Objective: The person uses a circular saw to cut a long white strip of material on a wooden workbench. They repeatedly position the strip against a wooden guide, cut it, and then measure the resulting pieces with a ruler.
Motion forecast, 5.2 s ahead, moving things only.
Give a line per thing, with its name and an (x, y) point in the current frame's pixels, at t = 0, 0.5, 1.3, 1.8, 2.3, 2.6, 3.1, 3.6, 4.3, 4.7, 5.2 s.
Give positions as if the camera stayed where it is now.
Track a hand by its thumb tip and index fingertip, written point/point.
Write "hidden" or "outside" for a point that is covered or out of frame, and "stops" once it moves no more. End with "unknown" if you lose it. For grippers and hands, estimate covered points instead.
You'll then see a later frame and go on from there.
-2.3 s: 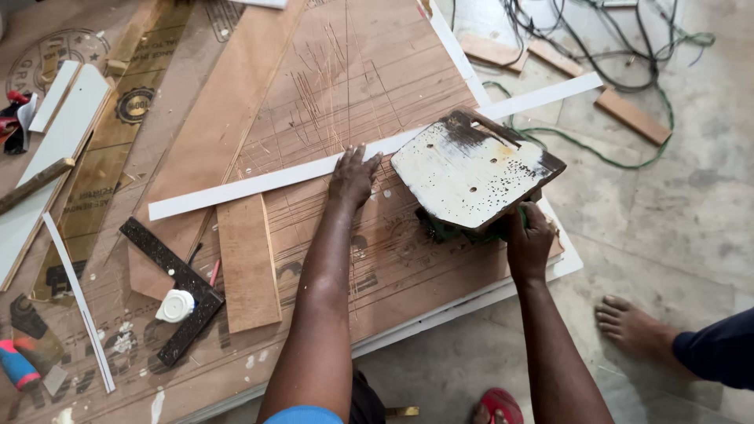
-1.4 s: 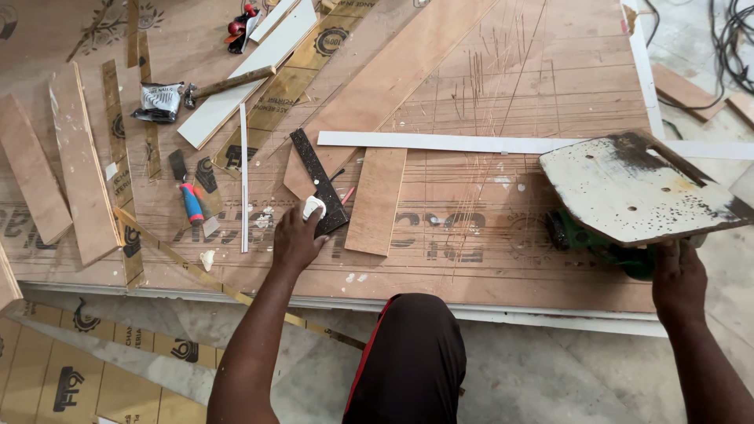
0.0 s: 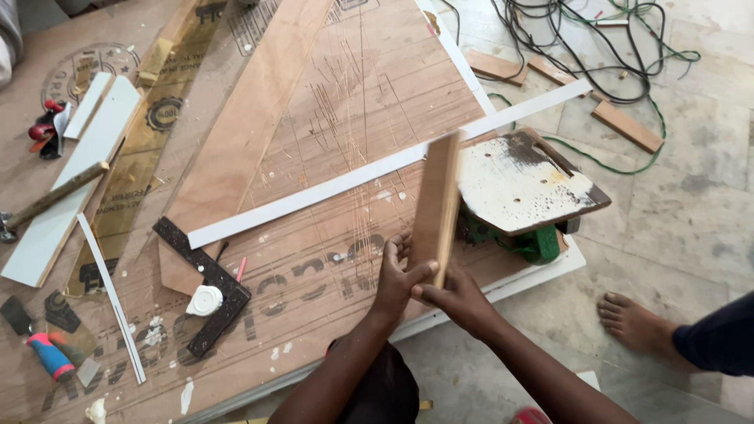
short plywood guide block: (436, 210) (437, 179) (426, 126) (396, 192) (415, 199) (395, 197) (350, 196) (354, 196) stops
long white laminate strip with gold back: (395, 161) (379, 149) (343, 180) (354, 176) (364, 173) stops
left hand: (422, 258)/(406, 231) (315, 165)/(309, 158) (288, 207)/(279, 202) (350, 164)/(351, 158) (365, 157)/(359, 155) (353, 124)/(346, 118) (358, 202)/(329, 171) (357, 199)/(340, 170) (367, 225)/(340, 170) (373, 226)/(345, 165) (374, 225)/(350, 163)
right hand: (419, 289)/(420, 270) (445, 250)/(448, 233) (441, 206)/(446, 190) (425, 247)/(430, 234) (426, 259)/(440, 248) (415, 261)/(427, 247) (377, 243)/(395, 199) (378, 254)/(384, 214) (381, 250)/(383, 214) (381, 249)/(383, 212) (433, 249)/(429, 249)

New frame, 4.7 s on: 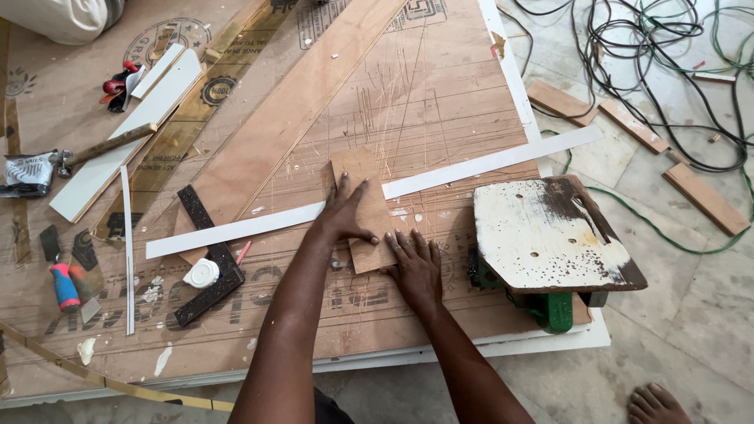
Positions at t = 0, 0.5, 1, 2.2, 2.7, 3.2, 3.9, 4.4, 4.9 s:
green circular saw with white base plate: (551, 244) (551, 244) (539, 244) (410, 224) (395, 217) (390, 213) (393, 215) (389, 203) (387, 192)
left hand: (376, 245)/(364, 180) (379, 244)/(370, 179) (378, 248)/(371, 183) (359, 238)/(366, 185) (358, 247)/(360, 187) (366, 250)/(359, 187) (363, 248)/(364, 190) (368, 252)/(361, 188) (374, 241)/(362, 185)
right hand: (378, 270)/(389, 234) (429, 283)/(427, 281) (566, 287)/(555, 282) (434, 233)/(443, 220) (424, 225)/(423, 217) (421, 222)/(421, 212) (424, 223)/(422, 213) (420, 207)/(419, 201) (418, 193)/(416, 186)

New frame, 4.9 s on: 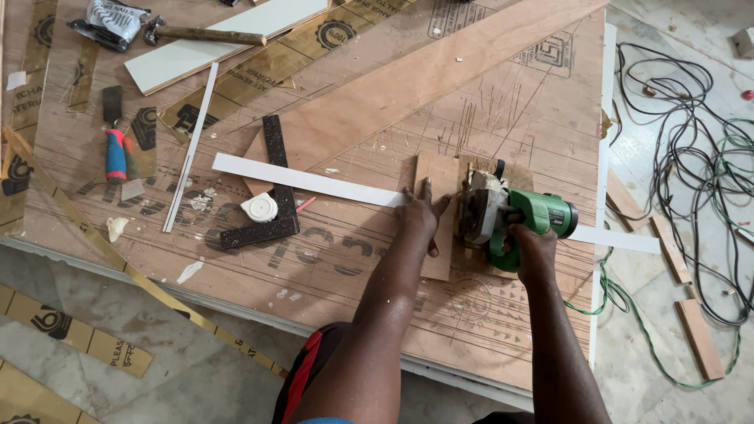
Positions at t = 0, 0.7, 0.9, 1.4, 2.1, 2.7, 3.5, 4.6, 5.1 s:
left hand: (433, 243)/(446, 187) (441, 236)/(441, 178) (433, 245)/(447, 185) (446, 223)/(428, 172) (446, 213)/(427, 173) (425, 247)/(448, 192) (424, 250)/(445, 189) (447, 194)/(419, 171) (413, 230)/(446, 190)
right hand: (513, 226)/(513, 218) (513, 226)/(512, 218) (514, 227)/(514, 218) (514, 234)/(515, 224) (514, 231)/(515, 222) (510, 248)/(511, 241) (509, 240)/(509, 235) (508, 234)/(509, 231) (509, 232)/(510, 228)

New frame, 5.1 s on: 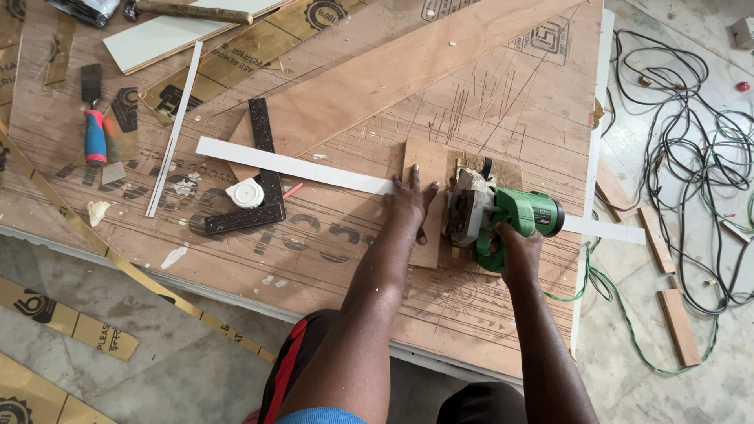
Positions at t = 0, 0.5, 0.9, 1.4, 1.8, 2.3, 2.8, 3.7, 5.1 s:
green circular saw with white base plate: (498, 213) (499, 212) (499, 210) (499, 205) (498, 205) (550, 257) (547, 281) (569, 303) (570, 300)
short plywood guide block: (424, 203) (423, 204) (423, 205) (423, 205) (421, 207) (422, 219) (420, 242) (420, 261) (420, 261)
long white laminate strip with gold back: (381, 186) (381, 186) (381, 186) (381, 186) (381, 186) (381, 186) (381, 186) (347, 172) hidden
left hand: (403, 220)/(437, 180) (425, 222)/(427, 164) (412, 241)/(440, 181) (415, 243)/(439, 181) (426, 230)/(430, 174) (420, 252)/(431, 194) (410, 275)/(425, 213) (356, 187)/(356, 164) (416, 74)/(403, 21)
right hand: (499, 224)/(500, 221) (499, 220)/(500, 219) (499, 219)/(500, 216) (499, 213)/(500, 211) (500, 208)/(501, 206) (606, 275)/(593, 270) (577, 345)/(574, 336) (566, 352)/(552, 338) (561, 345)/(552, 325)

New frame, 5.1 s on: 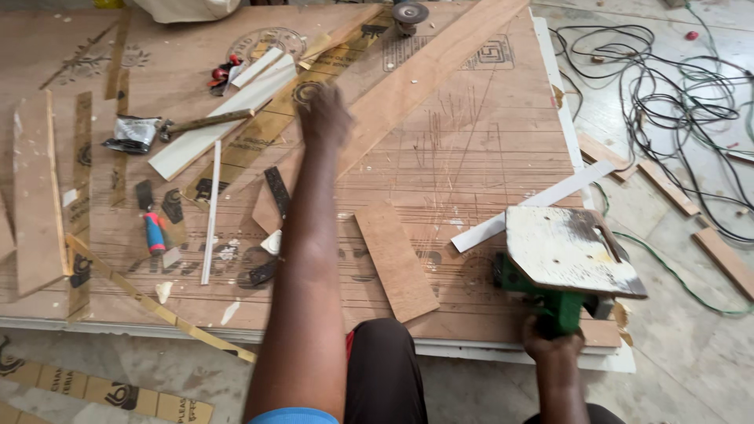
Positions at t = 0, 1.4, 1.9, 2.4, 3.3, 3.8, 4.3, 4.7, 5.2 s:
green circular saw with white base plate: (565, 265) (552, 223) (554, 226) (549, 237) stops
short plywood guide block: (396, 261) (396, 261) (396, 261) (396, 261) (378, 255) (380, 256) (377, 255) (375, 251) (374, 250)
short white laminate strip piece: (533, 205) (473, 173) (421, 155) (379, 141) (318, 154) (277, 135) (287, 135) (304, 107) (328, 102)
left hand: (355, 119)/(332, 85) (402, 194)/(399, 195) (404, 202)/(404, 196) (371, 211)/(370, 207) (319, 211)/(313, 201) (285, 181)/(278, 176) (297, 184)/(291, 174) (295, 156)/(278, 148) (335, 181)/(326, 168)
right hand: (575, 312)/(559, 295) (552, 266)/(570, 252) (552, 270)/(568, 267) (443, 279)/(455, 263) (387, 297)/(382, 241) (388, 293)/(382, 242) (385, 290)/(383, 242) stops

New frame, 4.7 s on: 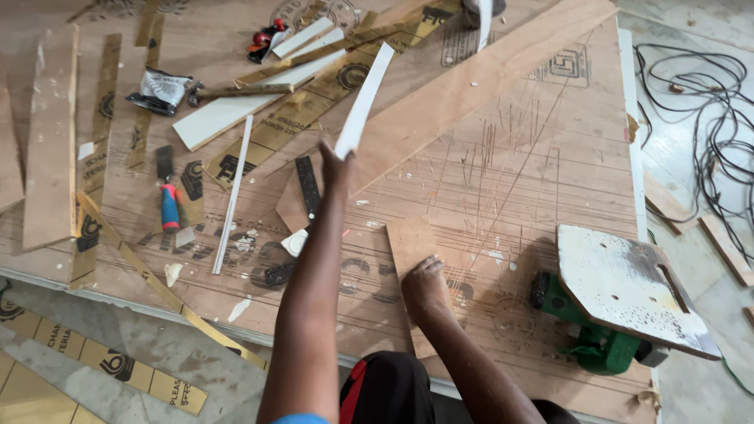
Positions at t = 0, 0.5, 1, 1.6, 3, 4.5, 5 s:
short plywood guide block: (418, 277) (416, 276) (415, 277) (410, 275) (418, 256) (483, 312) (484, 283)
short white laminate strip piece: (364, 101) (390, 98) (388, 100) (384, 96) hidden hidden hidden
long white laminate strip with marked end: hidden hidden (442, 137) (436, 183) (466, 176) (441, 238) (430, 212)
left hand: (345, 154)/(328, 142) (382, 185)/(374, 171) (387, 153)/(397, 159) (389, 184)/(385, 155) (399, 173)/(401, 172) (417, 241)/(421, 233) (391, 211)/(399, 198)
right hand: (420, 314)/(426, 264) (417, 316)/(425, 262) (412, 303)/(420, 256) (414, 290)/(418, 253) (418, 287)/(425, 234) (471, 354)/(495, 305) (479, 336)/(502, 288)

